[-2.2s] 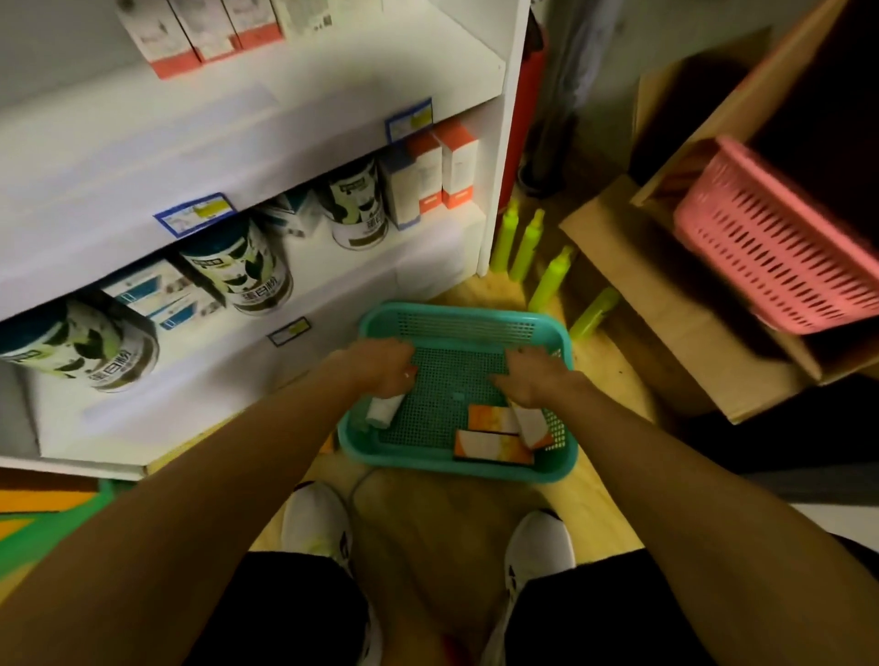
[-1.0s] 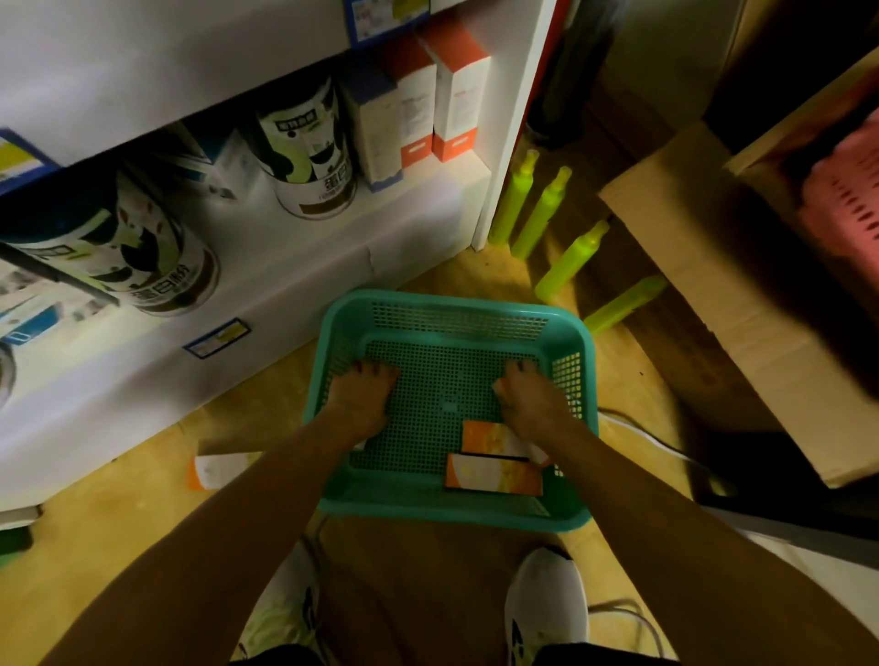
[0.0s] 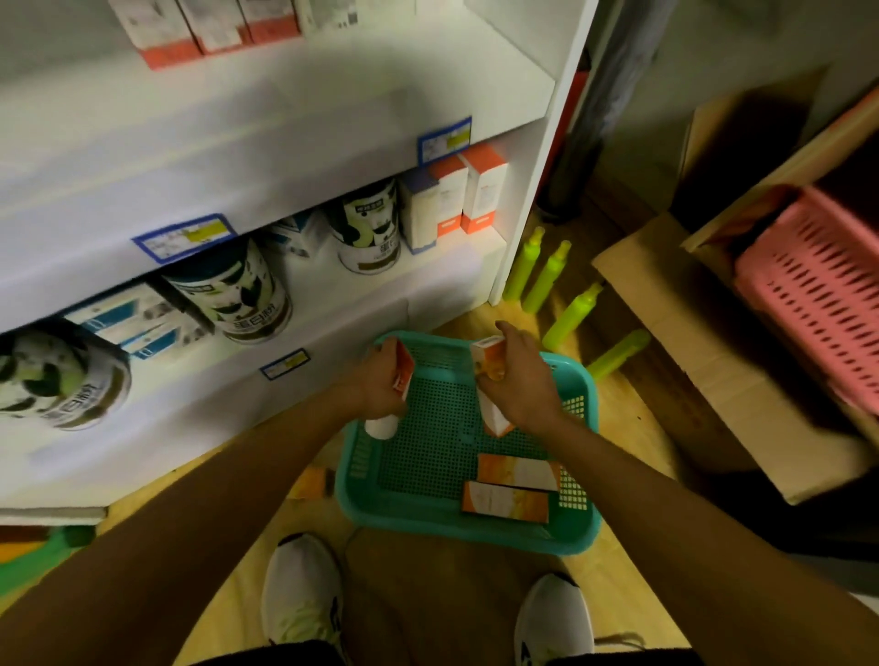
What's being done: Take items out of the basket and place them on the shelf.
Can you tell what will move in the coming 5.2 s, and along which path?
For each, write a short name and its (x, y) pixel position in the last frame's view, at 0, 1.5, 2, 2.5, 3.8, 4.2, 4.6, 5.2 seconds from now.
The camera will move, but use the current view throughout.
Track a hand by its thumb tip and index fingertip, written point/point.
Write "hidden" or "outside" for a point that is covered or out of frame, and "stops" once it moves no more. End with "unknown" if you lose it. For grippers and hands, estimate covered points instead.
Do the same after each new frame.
orange and white carton: (492, 384) outside outside outside outside stops

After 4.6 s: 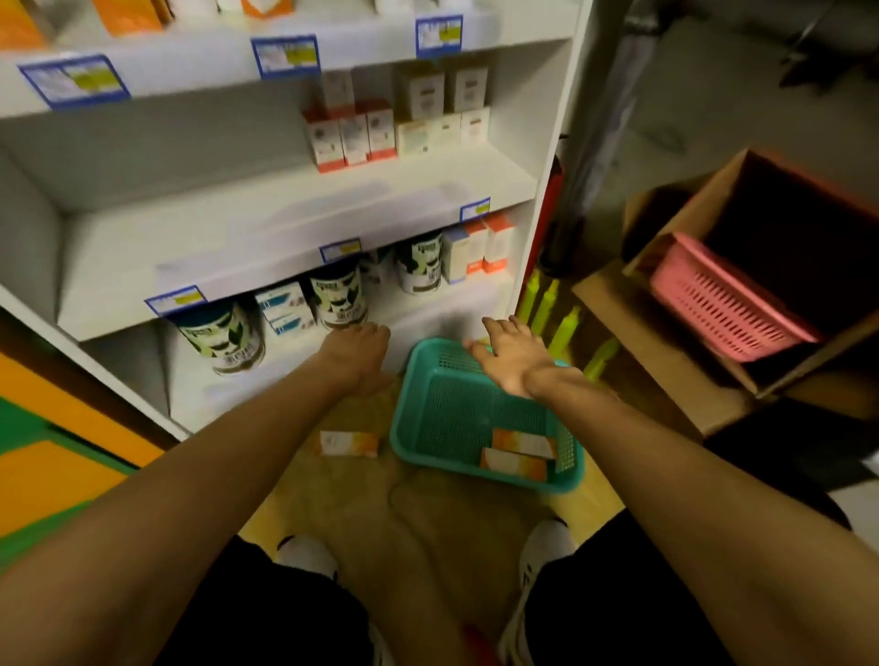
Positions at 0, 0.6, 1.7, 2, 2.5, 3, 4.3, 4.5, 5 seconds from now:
orange and white carton: (523, 444) (523, 444) (523, 444) (523, 444) (511, 438) (511, 447) (468, 278) (440, 210) outside
orange and white carton: (349, 444) hidden (352, 442) (346, 405) (418, 397) (445, 404) (405, 289) (369, 209) outside
left hand: (395, 374)/(381, 336) (390, 426)/(376, 400) (374, 446)/(368, 426) (366, 408)/(354, 390) (433, 410)/(419, 395) (460, 414)/(448, 401) (425, 272)/(405, 231) (396, 183)/(368, 133) outside
right hand: (468, 340)/(487, 319) (461, 419)/(481, 410) (455, 446)/(466, 432) (468, 435)/(482, 421) (498, 440)/(507, 419) (506, 457)/(511, 431) (457, 278)/(477, 239) (420, 189)/(450, 138) outside

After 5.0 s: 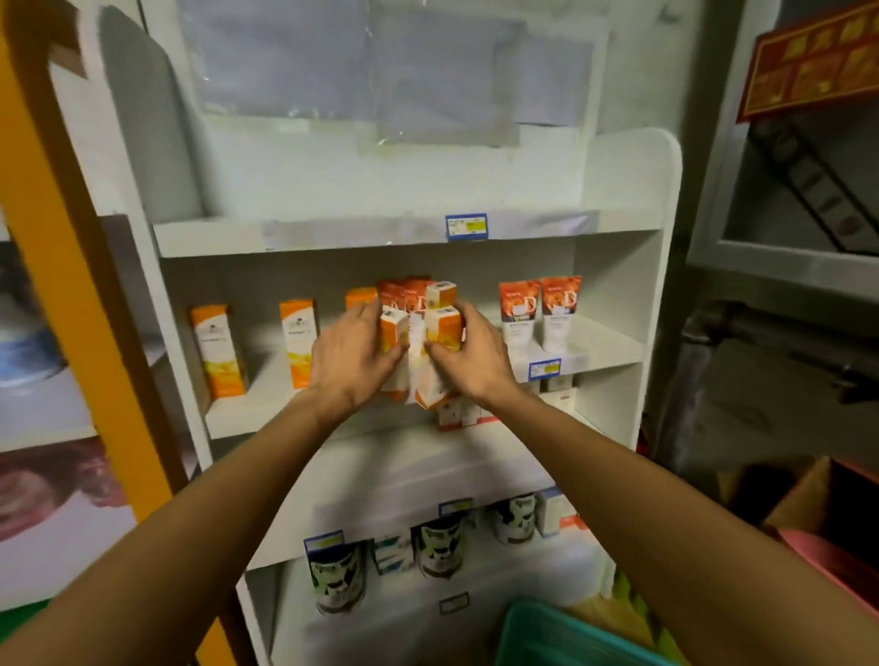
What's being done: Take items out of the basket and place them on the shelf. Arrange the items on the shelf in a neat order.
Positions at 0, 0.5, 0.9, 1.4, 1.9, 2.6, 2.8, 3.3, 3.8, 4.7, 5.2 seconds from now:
orange and white carton: (438, 356) (391, 330) (381, 323) (375, 319) (373, 316) (377, 329) (385, 333) stops
orange and white carton: (394, 352) (361, 328) (352, 336) (345, 346) (329, 352) stops
orange and white carton: (301, 342) (301, 342) (301, 342) (264, 335) (251, 331) stops
left hand: (407, 338)/(382, 303) (370, 317)/(353, 290) (351, 314)/(341, 300) (341, 348)/(340, 315) (327, 347)/(327, 319) (347, 335)/(327, 314) (389, 356)/(369, 323) (531, 487)/(512, 446) outside/(577, 626) outside outside/(528, 639)
right hand: (427, 343)/(448, 302) (381, 319)/(394, 282) (371, 318)/(383, 276) (374, 336)/(381, 289) (372, 328)/(381, 299) (377, 350)/(389, 320) (413, 383)/(419, 349) (565, 498)/(578, 458) outside/(669, 654) outside outside

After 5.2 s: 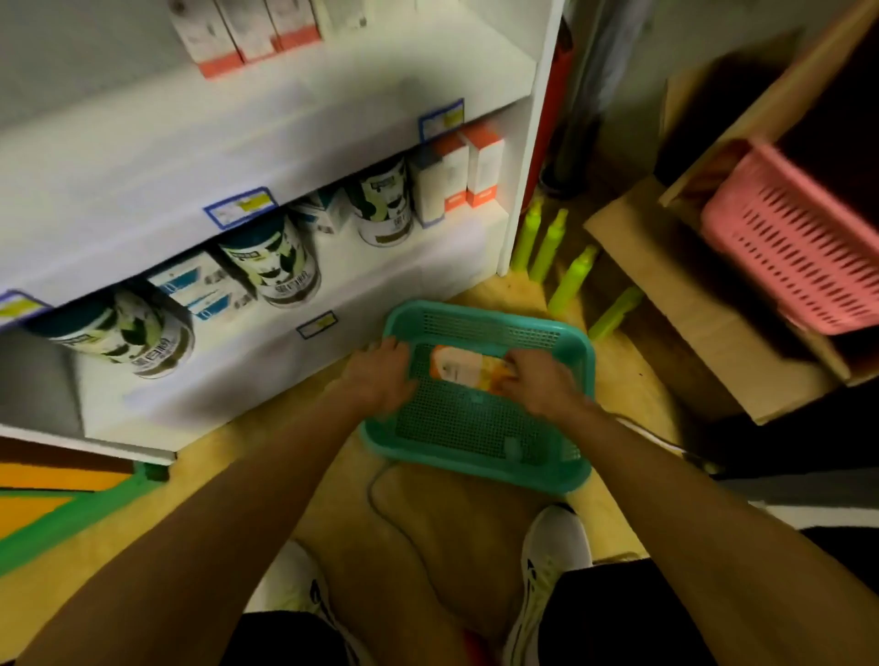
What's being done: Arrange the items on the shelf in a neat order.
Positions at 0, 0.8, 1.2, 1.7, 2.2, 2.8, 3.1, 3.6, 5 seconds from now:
orange and white carton: (471, 369) hidden hidden outside outside stops
left hand: (420, 380)/(405, 342) outside unknown
right hand: (495, 385)/(504, 377) outside unknown

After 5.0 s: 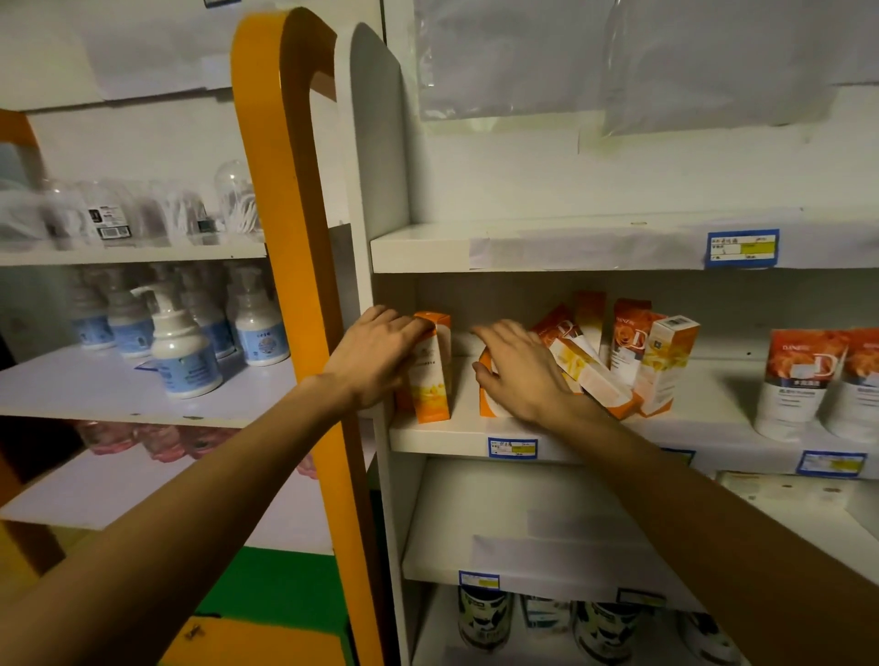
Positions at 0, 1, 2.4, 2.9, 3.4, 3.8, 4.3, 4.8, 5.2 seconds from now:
orange and white carton: (427, 375) (423, 379) (410, 375) stops
orange and white carton: (439, 336) (455, 360) (440, 362) stops
left hand: (414, 363)/(428, 319) (427, 367)/(413, 322) (395, 354)/(412, 309) (402, 344)/(410, 315) (398, 350)/(410, 311) (398, 351)/(409, 314) (426, 352)/(408, 318) (431, 357)/(405, 322) (431, 372)/(412, 314)
right hand: (476, 359)/(472, 326) (465, 326)/(462, 309) (429, 344)/(427, 320) (431, 341)/(427, 320) (423, 342)/(423, 337) (429, 339)/(426, 338) (429, 346)/(429, 321) (478, 355)/(474, 309) (489, 402)/(491, 370)

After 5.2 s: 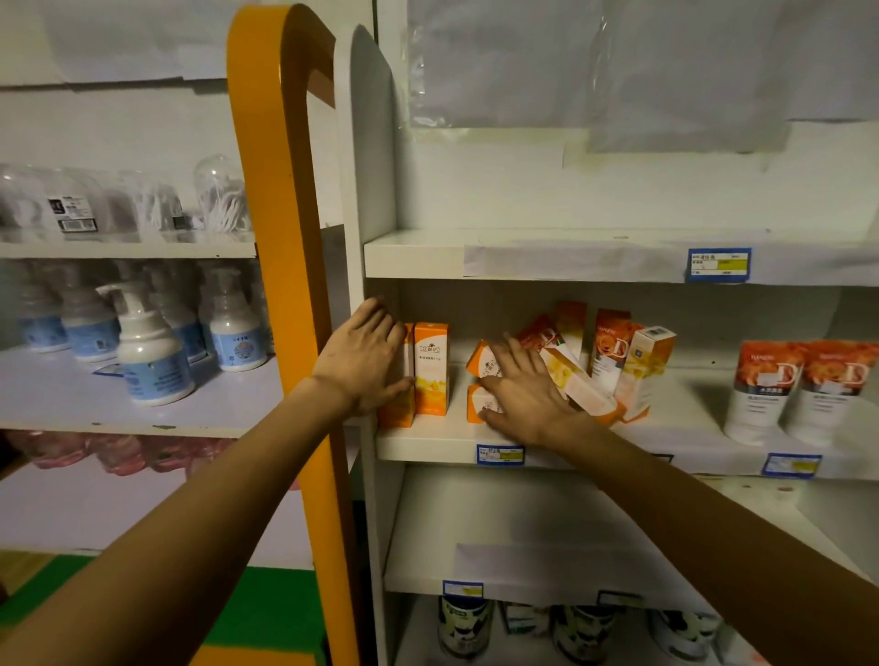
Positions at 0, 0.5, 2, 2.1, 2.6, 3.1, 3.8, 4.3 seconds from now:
orange and white carton: (492, 406) (477, 375) (424, 371) (424, 371) (436, 375) stops
orange and white carton: (483, 361) (483, 361) (483, 361) (483, 361) (495, 363) (497, 357) (465, 368) (464, 373)
left hand: (421, 378)/(401, 320) (426, 393)/(399, 318) (422, 368)/(428, 313) (423, 370)/(427, 315) (445, 377)/(427, 328) (446, 378)/(428, 329) (452, 356)/(426, 318) (475, 345)/(468, 315)
right hand: (477, 409)/(478, 377) (465, 362)/(478, 338) (422, 405)/(436, 351) (434, 405)/(446, 345) (501, 383)/(504, 348) (495, 365)/(509, 336) (468, 380)/(475, 346) (498, 384)/(485, 348)

